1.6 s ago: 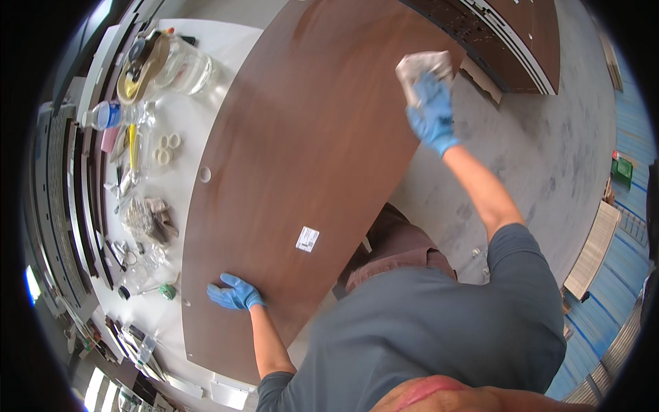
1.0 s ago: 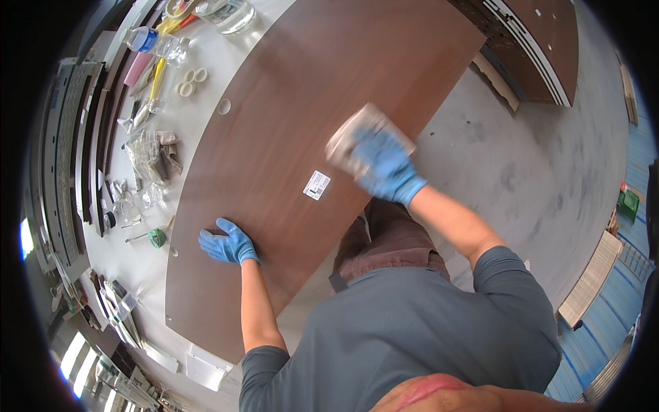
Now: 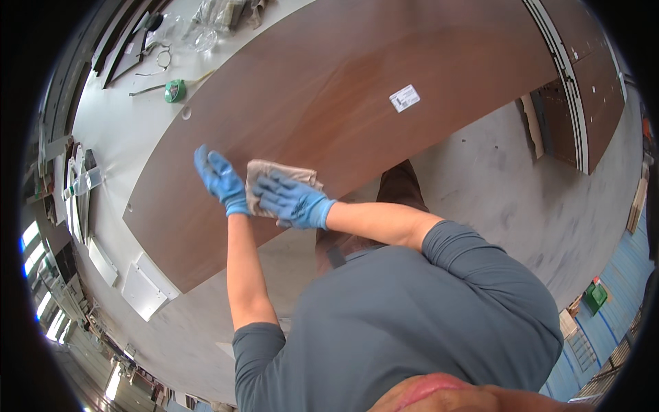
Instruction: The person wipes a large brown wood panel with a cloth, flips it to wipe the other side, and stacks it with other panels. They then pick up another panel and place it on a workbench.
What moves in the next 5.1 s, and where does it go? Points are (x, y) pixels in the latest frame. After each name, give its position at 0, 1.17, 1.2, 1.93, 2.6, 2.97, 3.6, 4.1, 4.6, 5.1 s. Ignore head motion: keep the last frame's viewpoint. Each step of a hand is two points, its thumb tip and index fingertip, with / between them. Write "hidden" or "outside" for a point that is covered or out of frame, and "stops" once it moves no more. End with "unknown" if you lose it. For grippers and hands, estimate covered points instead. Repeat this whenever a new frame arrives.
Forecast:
beige wiping cloth: (280, 190) (300, 182) (296, 185) (185, 272) (143, 222) (195, 280) (152, 223) (167, 158) (359, 11) (183, 143)
left hand: (214, 154)/(204, 150) (203, 250)/(198, 259) (204, 249)/(198, 259) (207, 311)/(205, 311) (215, 300)/(222, 296) (203, 302)/(211, 292) (203, 293)/(211, 288) (193, 284)/(200, 271) (190, 289)/(199, 276) (195, 286)/(203, 272)
right hand: (278, 213)/(257, 191) (299, 207)/(298, 171) (287, 219)/(281, 185) (196, 292)/(180, 289) (148, 243)/(142, 238) (203, 293)/(192, 295) (158, 242)/(144, 232) (169, 182)/(156, 165) (343, 14)/(353, 3) (179, 163)/(165, 139)

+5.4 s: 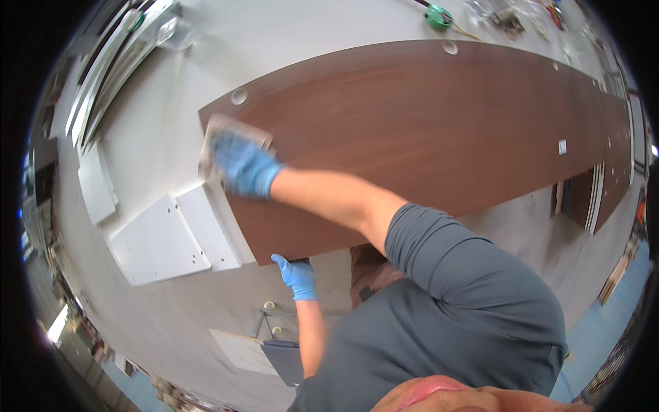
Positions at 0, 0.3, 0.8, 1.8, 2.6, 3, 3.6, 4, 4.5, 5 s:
beige wiping cloth: (235, 150) (301, 172) (557, 108) (362, 188) (560, 146) (522, 49) (503, 21) stops
left hand: (270, 255)/(278, 239) (266, 255)/(277, 236) (257, 258)/(270, 243) (266, 272)/(286, 258) (376, 221)/(397, 203) (400, 218)/(417, 194) (450, 206)/(451, 189) (453, 210)/(453, 191) (450, 228)/(453, 217) (453, 229)/(459, 214)
right hand: (218, 168)/(212, 151) (304, 199)/(289, 170) (547, 106)/(555, 96) (365, 224)/(360, 199) (584, 154)/(578, 144) (561, 53)/(549, 42) (527, 53)/(530, 54) (526, 56)/(531, 61) (528, 64)/(535, 71) (537, 63)/(540, 63)

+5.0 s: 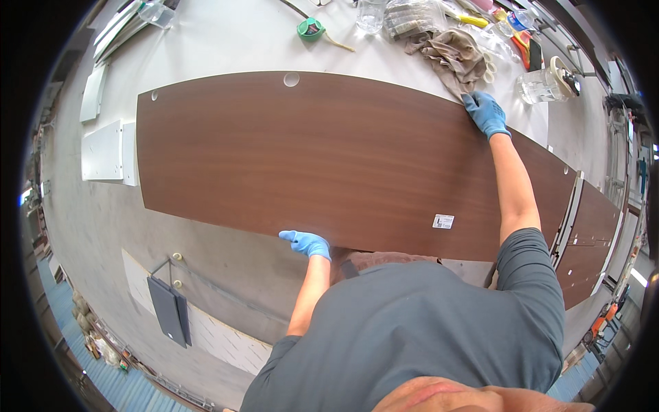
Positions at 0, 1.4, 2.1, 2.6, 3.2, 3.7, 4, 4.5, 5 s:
large brown wood panel: (355, 165) (362, 97) (380, 72) (384, 81) (371, 84) (343, 179) (349, 173) (373, 160) (363, 160)
left hand: (278, 232)/(300, 226) (263, 196)/(284, 169) (265, 158)/(294, 134) (290, 151)/(310, 144) (189, 265)/(207, 204) (190, 300)/(207, 265) (250, 256)/(264, 241) (262, 225)/(276, 214) (260, 216)/(271, 207)
right hand: (462, 97)/(472, 102) (583, 72)/(580, 82) (619, 130)/(618, 121) (611, 148)/(611, 134) (604, 197)/(609, 181) (504, 302)/(507, 289) (453, 279)/(451, 267) (446, 257)/(454, 235) (452, 67)/(463, 72)

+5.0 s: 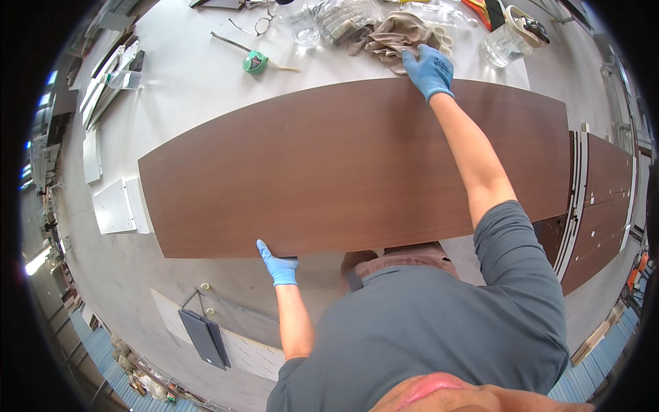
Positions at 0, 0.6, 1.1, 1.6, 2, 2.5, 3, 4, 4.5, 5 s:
beige wiping cloth: (408, 40) (420, 33) (357, 142) (305, 129) (327, 226) (310, 137) (312, 236) (164, 167) (184, 239) (177, 246)
left hand: (258, 240)/(269, 229) (266, 221)/(243, 222) (248, 213)/(229, 208) (233, 195)/(210, 188) (229, 196)/(211, 187) (226, 196)/(211, 188) (190, 258)/(185, 261) (203, 246)/(210, 251) (208, 259)/(211, 251) (212, 267)/(219, 260)
right hand: (401, 54)/(415, 54) (417, 23)/(424, 28) (365, 157)/(380, 142) (278, 131)/(293, 105) (320, 250)/(310, 227) (289, 134)/(297, 109) (315, 263)/(296, 245) (155, 174)/(148, 154) (190, 256)/(179, 240) (186, 261)/(172, 253)

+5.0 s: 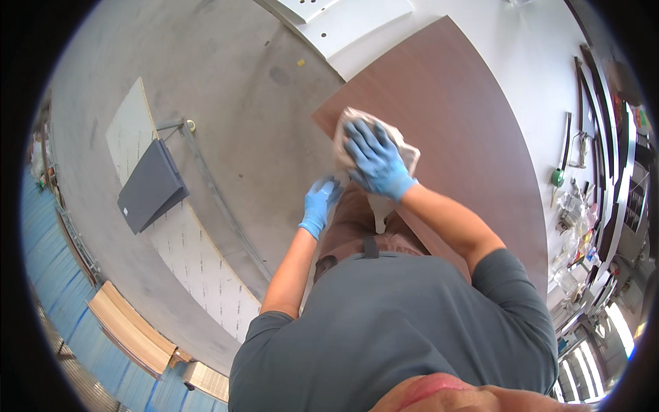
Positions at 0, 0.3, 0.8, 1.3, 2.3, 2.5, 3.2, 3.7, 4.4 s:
beige wiping cloth: (373, 146) (343, 121) (342, 120) (341, 114) (478, 281) (461, 222) (460, 264) (338, 114) (490, 222)
left hand: (329, 181)/(332, 175) (329, 178)/(332, 174) (318, 182)/(321, 178) (311, 182)/(317, 180) (308, 194)/(306, 192) (300, 164)/(297, 164) (282, 106)/(280, 106) (278, 94)/(290, 105) (288, 101)/(277, 100)
right hand: (352, 169)/(348, 139) (319, 143)/(310, 117) (319, 145)/(312, 114) (310, 130)/(324, 93) (486, 274)/(494, 286) (457, 208)/(479, 209) (456, 250)/(474, 256) (302, 123)/(320, 88) (493, 211)/(502, 217)

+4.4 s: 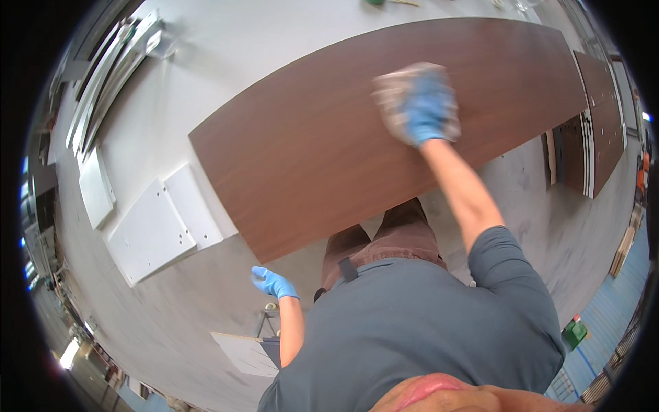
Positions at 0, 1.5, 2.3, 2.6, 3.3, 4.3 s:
beige wiping cloth: (416, 103) (489, 91) (468, 138) (547, 104) (570, 91) (573, 89)
left hand: (253, 264)/(254, 266) (358, 78)/(329, 71) (423, 57)/(398, 42) (477, 50)/(459, 36) stops
right hand: (403, 97)/(415, 84) (479, 90)/(482, 75) (460, 154)/(455, 124) (540, 101)/(541, 88) (564, 79)/(572, 75) (569, 76)/(575, 78)

